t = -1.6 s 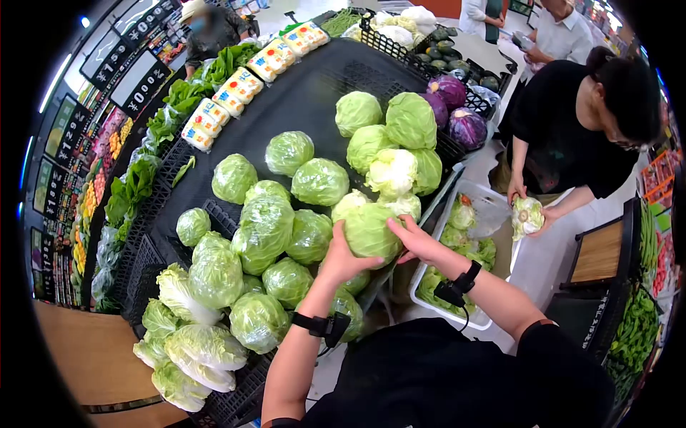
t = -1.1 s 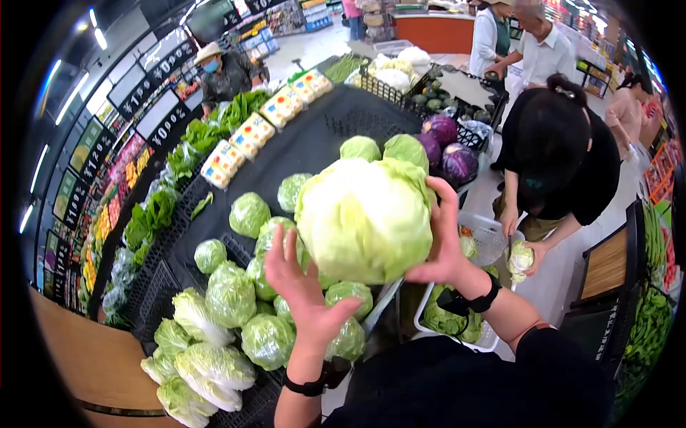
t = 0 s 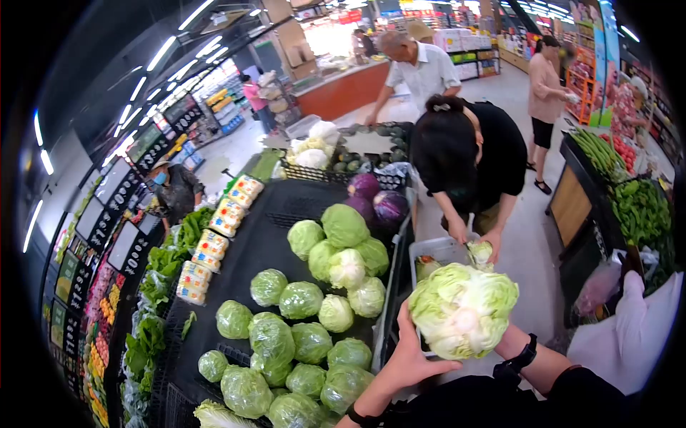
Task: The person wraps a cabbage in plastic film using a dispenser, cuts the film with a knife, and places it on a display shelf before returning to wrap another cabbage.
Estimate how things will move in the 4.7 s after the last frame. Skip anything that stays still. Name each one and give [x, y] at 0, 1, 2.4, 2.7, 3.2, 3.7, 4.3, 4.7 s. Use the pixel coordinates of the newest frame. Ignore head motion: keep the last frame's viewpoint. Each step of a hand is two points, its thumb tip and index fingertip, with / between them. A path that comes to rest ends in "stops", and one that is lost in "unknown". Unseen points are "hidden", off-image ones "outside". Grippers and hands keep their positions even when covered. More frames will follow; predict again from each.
large green cabbage: [463, 310] [565, 354] [632, 251] [629, 223] [606, 171] [574, 137] [544, 120] [551, 121]
right hand: [491, 272]/[450, 279] [593, 311]/[563, 329] [639, 243]/[620, 239] [642, 218]/[626, 216] [621, 170]/[605, 170] [580, 126]/[568, 131] [545, 115]/[532, 121] [552, 124]/[537, 126]

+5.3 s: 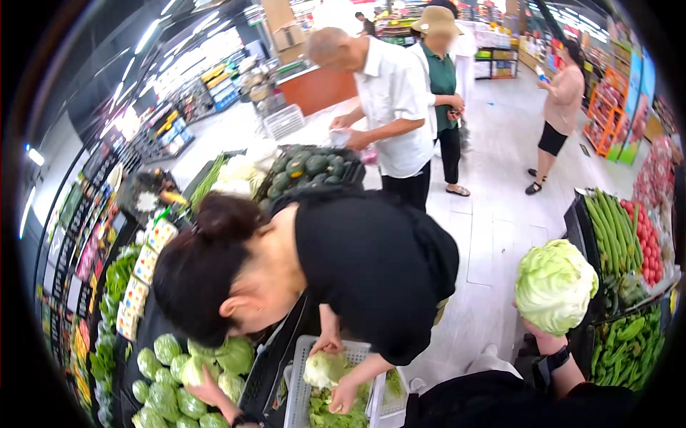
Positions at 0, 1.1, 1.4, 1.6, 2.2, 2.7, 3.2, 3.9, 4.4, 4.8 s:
large green cabbage: [554, 287] [557, 214] [546, 171] [541, 150] [493, 93] [435, 61] [405, 62] [359, 51] [346, 53] [322, 52]
small green cabbage: [199, 373] [504, 156] [482, 109] [475, 95] [433, 68] [383, 63] [348, 61] [307, 63] [296, 62] [286, 67]
left hand: [202, 367]/[184, 385] [528, 158]/[481, 151] [487, 101]/[471, 105] [480, 89]/[465, 92] [434, 62]/[427, 68] [384, 57]/[378, 64] [349, 57]/[344, 62] [308, 59]/[303, 65] [298, 58]/[293, 64] [288, 64]/[283, 69]
right hand: [555, 290]/[535, 282] [573, 197]/[559, 199] [551, 149]/[539, 150] [548, 134]/[537, 134] [498, 81]/[491, 83] [435, 50]/[429, 52] [410, 54]/[405, 56] [357, 46]/[354, 48] [345, 47]/[342, 49] [321, 46]/[318, 48]

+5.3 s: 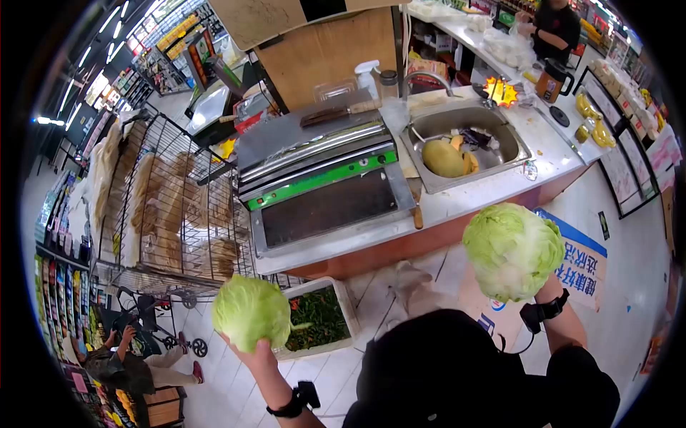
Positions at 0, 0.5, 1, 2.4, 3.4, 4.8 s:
large green cabbage: [512, 251] [390, 185] [348, 184] stops
small green cabbage: [252, 312] [274, 202] [293, 195] [295, 206] [281, 204] [273, 117]
wooden-handled knife: [338, 112] [338, 112] [338, 112] [338, 112] [412, 172] [403, 167]
left hand: [261, 339]/[224, 308] [287, 221]/[255, 185] [299, 215]/[289, 175] [274, 202]/[269, 195] [283, 205]/[268, 185] [278, 127]/[257, 102]
right hand: [539, 221]/[503, 215] [403, 154]/[392, 147] [342, 207]/[328, 167] [358, 110]/[359, 85] [422, 194]/[432, 187] [350, 124]/[352, 111]

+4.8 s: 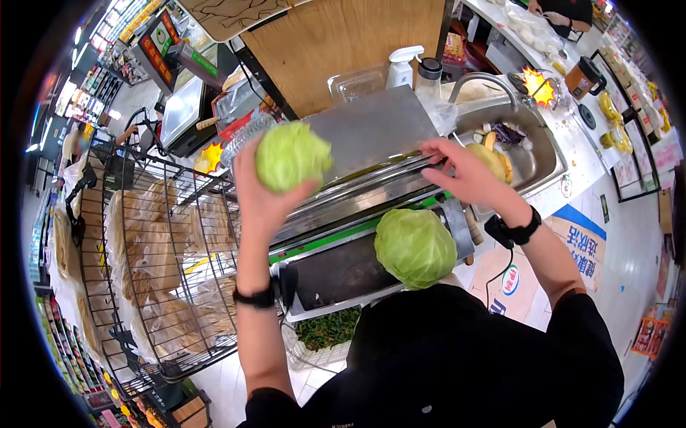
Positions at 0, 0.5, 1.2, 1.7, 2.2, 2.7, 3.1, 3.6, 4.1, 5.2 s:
small green cabbage: [293, 157] [320, 130] stops
left hand: [311, 183]/[264, 136] [312, 133]/[271, 107] [268, 202]/[266, 200] [288, 213]/[280, 210] [265, 213]/[266, 214] [277, 230]/[278, 230] [277, 229]/[277, 223] [276, 230]/[278, 223] [269, 226]/[273, 220] [278, 220]/[277, 218]
right hand: [426, 175]/[424, 150] [414, 139]/[414, 129] [423, 134]/[433, 135] [429, 134]/[431, 133] [426, 142]/[427, 139] [441, 149]/[443, 142] [433, 150]/[430, 145] [442, 156]/[444, 151] [432, 154]/[433, 153] [429, 147]/[430, 153]

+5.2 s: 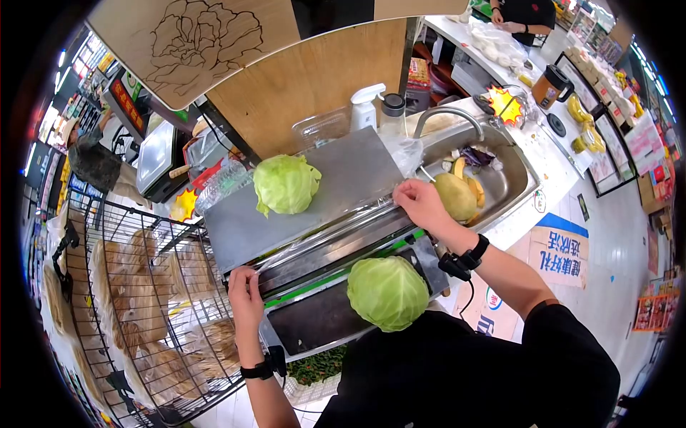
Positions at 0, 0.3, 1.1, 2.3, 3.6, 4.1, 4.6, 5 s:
clear plastic film: [326, 233] [324, 232] [326, 233] [327, 235] [328, 254] [284, 204] [266, 163] [254, 151]
left hand: [253, 275]/[253, 274] [252, 273]/[253, 273] [263, 272]/[259, 267] [250, 275]/[250, 271] [238, 300]/[239, 294] [150, 251]/[149, 245] [142, 197]/[142, 200] [143, 181]/[148, 181]
right hand: [393, 193]/[396, 198] [394, 191]/[396, 197] [389, 212]/[392, 206] [396, 215]/[394, 188] [418, 211]/[418, 211] [409, 106]/[419, 110] [380, 60]/[383, 73] [361, 67]/[361, 69]

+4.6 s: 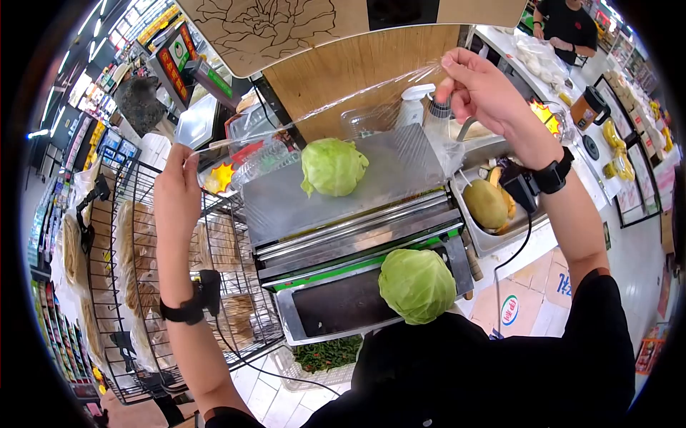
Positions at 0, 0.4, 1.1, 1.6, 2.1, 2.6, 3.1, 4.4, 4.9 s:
small green cabbage: [332, 167] [332, 167] [332, 167] [337, 178] [334, 164] [330, 171] [340, 172] [338, 169] [329, 151]
clear plastic film: [327, 139] [315, 127] [347, 180] [344, 191] [342, 191] [341, 197] [356, 192] [344, 194] [342, 185]
left hand: [189, 157]/[188, 161] [192, 142]/[196, 144] [307, 133]/[320, 142] [307, 146]/[300, 142] [344, 187]/[324, 144] [336, 157]/[329, 156] [349, 207]/[331, 143] [344, 196]/[327, 146] [331, 153]/[327, 148]
right hand: [443, 60]/[443, 73] [424, 64]/[423, 66] [351, 146]/[358, 139] [328, 144]/[334, 162] [350, 201]/[333, 142] [344, 196]/[323, 144] [327, 169]/[327, 160] [355, 206]/[326, 146] [333, 166]/[323, 131]

